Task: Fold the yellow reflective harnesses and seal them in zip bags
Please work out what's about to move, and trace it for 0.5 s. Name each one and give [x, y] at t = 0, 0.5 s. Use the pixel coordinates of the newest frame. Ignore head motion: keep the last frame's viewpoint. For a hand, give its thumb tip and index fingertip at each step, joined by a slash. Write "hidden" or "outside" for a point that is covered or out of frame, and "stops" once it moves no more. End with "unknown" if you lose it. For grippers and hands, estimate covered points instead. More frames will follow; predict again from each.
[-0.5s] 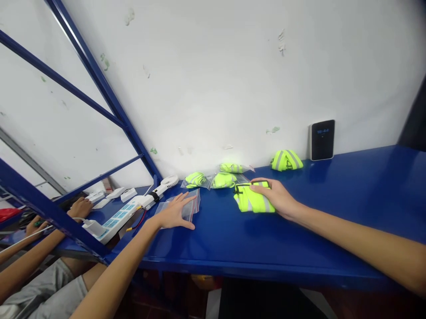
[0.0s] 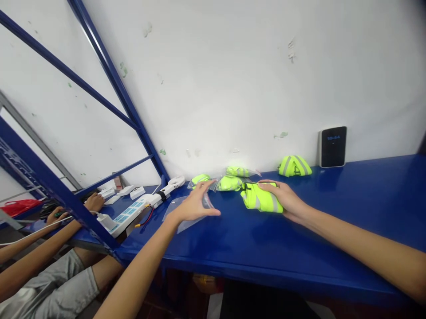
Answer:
folded yellow reflective harness: [262, 198] [271, 187]
clear zip bag: [192, 211] [221, 209]
left hand: [219, 213]/[216, 182] [260, 216]/[246, 200]
right hand: [257, 185]/[257, 183] [268, 176]/[269, 175]

